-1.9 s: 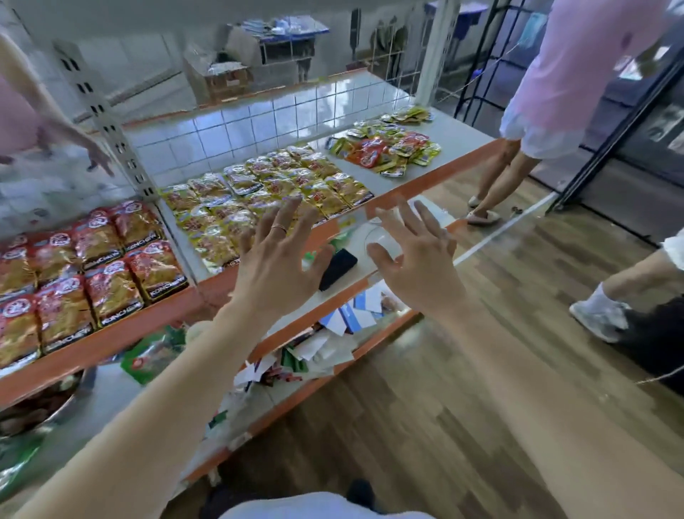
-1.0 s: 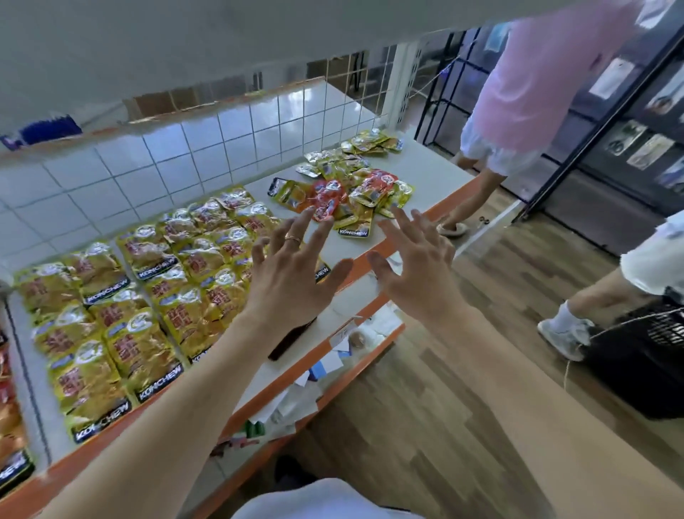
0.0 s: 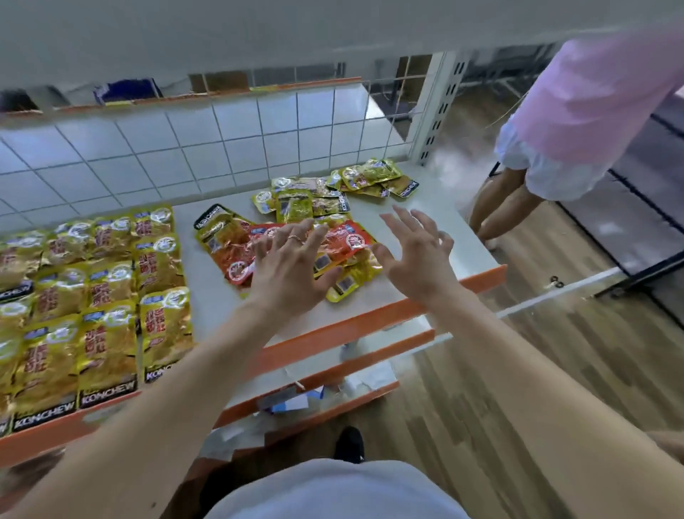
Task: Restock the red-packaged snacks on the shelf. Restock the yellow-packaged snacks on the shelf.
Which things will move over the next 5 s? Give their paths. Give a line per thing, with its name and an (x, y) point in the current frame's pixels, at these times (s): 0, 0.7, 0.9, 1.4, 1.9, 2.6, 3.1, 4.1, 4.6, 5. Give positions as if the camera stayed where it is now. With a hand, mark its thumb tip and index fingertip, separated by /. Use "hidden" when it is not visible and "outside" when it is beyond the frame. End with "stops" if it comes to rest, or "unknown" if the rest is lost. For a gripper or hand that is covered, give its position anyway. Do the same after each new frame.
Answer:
red snack packet: (342, 242) (342, 242) (347, 244) (294, 220) (134, 308) outside outside outside outside outside
yellow snack packet: (371, 173) (360, 184) (377, 170) (364, 201) (240, 263) outside outside outside outside outside
left hand: (340, 266)/(324, 222) (353, 261)/(333, 218) (350, 260)/(339, 215) (306, 236)/(302, 236) (130, 310)/(129, 292) outside outside outside outside outside
right hand: (376, 244)/(382, 213) (385, 195)/(365, 175) (392, 185)/(374, 175) (366, 208)/(368, 210) (240, 266)/(235, 267) outside outside outside outside outside

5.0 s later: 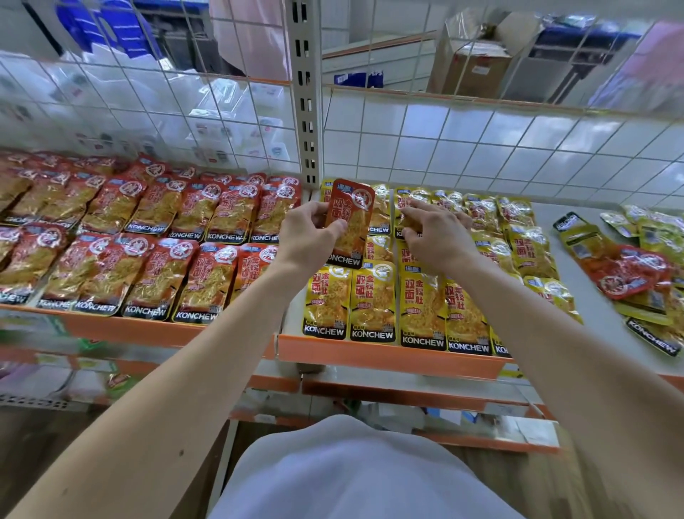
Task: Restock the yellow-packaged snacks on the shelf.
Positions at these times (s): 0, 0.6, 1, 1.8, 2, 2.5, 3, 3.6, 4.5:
red snack packet: (348, 223) (310, 247) (248, 271) (256, 281) (256, 281) (256, 281) (256, 281) hidden hidden
left hand: (344, 219)/(337, 211) (304, 243)/(297, 234) (241, 271)/(215, 229) (244, 282)/(246, 259) (245, 284)/(250, 259) (274, 277)/(278, 248) (484, 314)/(476, 273) (682, 334)/(658, 286) outside
right hand: (406, 226)/(401, 205) (360, 248)/(356, 215) (296, 271)/(294, 232) (268, 289)/(270, 256) (279, 283)/(278, 249) (323, 283)/(325, 249) (560, 323)/(558, 280) outside outside

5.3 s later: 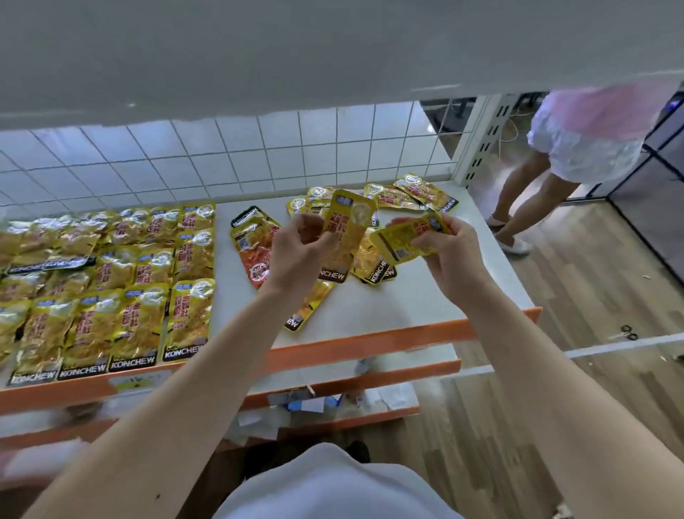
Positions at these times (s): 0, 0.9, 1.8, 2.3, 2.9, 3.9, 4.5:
yellow snack packet: (344, 235) (72, 332) outside outside outside outside (8, 251)
yellow snack packet: (409, 238) (160, 289) outside outside outside (26, 247) (32, 247)
left hand: (333, 236)/(331, 228) (33, 334)/(27, 332) outside outside outside outside outside
right hand: (412, 246)/(405, 231) (119, 238)/(130, 270) outside outside outside (32, 240)/(39, 240) (31, 239)/(51, 235)

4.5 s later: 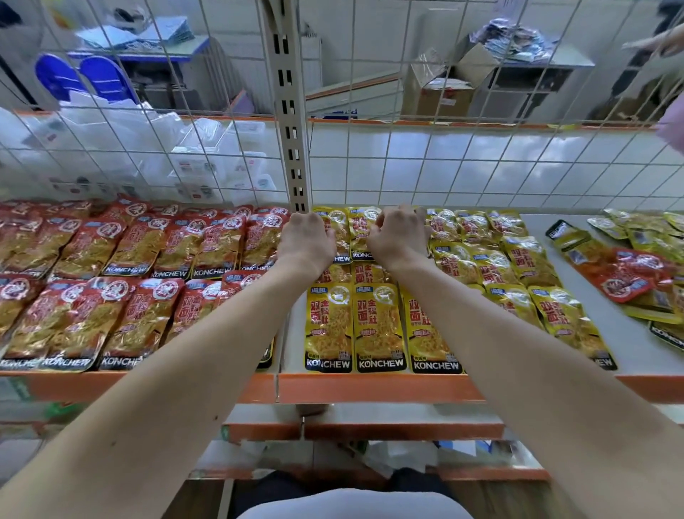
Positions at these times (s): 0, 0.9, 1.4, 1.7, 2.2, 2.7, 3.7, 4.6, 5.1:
left hand: (332, 226)/(315, 239) (355, 270)/(345, 231) (607, 321)/(579, 257) outside outside outside outside outside outside
right hand: (377, 224)/(382, 224) (371, 265)/(384, 227) (644, 303)/(670, 250) outside outside outside outside outside outside

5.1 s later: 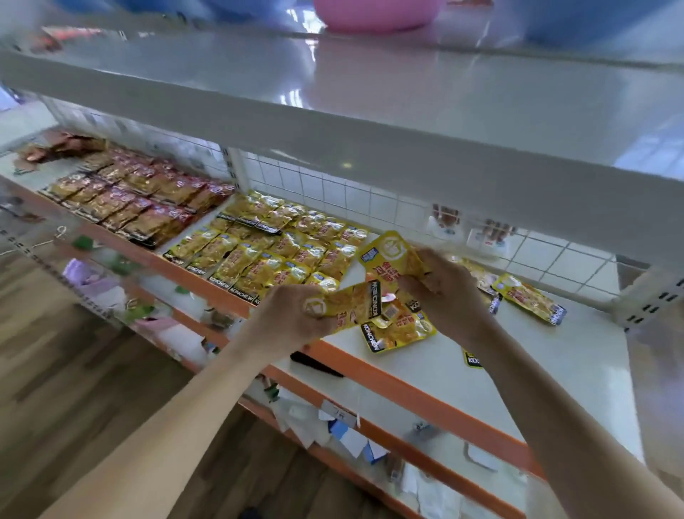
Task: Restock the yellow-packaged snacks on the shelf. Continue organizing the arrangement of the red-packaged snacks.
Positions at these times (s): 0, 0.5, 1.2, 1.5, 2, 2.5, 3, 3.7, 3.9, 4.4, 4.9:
yellow snack packet: (344, 306) (170, 291) (114, 273) (149, 263) (164, 241) (193, 227) (204, 227) stops
yellow snack packet: (393, 268) (242, 267) (189, 269) (207, 254) (218, 245) (223, 234) stops
left hand: (336, 323)/(332, 310) (176, 293)/(162, 291) (107, 255)/(115, 245) (144, 258)/(149, 244) (162, 228)/(165, 226) (191, 213)/(189, 211) (203, 216)/(198, 215) (205, 219)/(202, 215) (200, 225)/(205, 209) (199, 238)/(213, 224) (193, 212)/(209, 187)
right hand: (403, 279)/(400, 267) (234, 271)/(240, 270) (177, 272)/(175, 263) (193, 249)/(201, 242) (214, 236)/(220, 232) (222, 226)/(226, 223) (226, 229)/(222, 233) (228, 232)/(246, 230) (222, 231)/(238, 224) (211, 240)/(227, 226) (197, 220)/(219, 207)

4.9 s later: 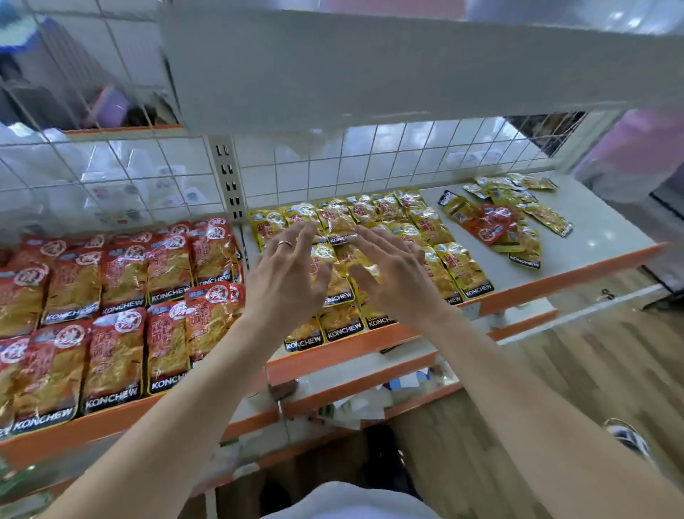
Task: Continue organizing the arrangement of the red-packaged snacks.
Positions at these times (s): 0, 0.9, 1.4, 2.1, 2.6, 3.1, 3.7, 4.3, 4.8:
red snack packet: (481, 227) (481, 227) (481, 227) (482, 230) (494, 208) (510, 237) (555, 332) (382, 398) outside
red snack packet: (502, 222) (502, 222) (502, 222) (502, 223) (521, 206) (581, 237) (615, 302) (454, 326) (277, 416)
left hand: (329, 260)/(311, 219) (616, 286)/(609, 235) (552, 293)/(556, 242) (481, 227)/(498, 195) (506, 201)/(505, 195) (541, 210)/(533, 214) (574, 325)/(574, 315) (399, 410)/(392, 393) outside
right hand: (350, 265)/(348, 235) (664, 274)/(671, 231) (618, 273)/(621, 236) (511, 226)/(517, 220) (534, 201)/(531, 207) (606, 226)/(575, 224) (648, 285)/(609, 292) (472, 340)/(464, 328) (280, 430)/(284, 420)

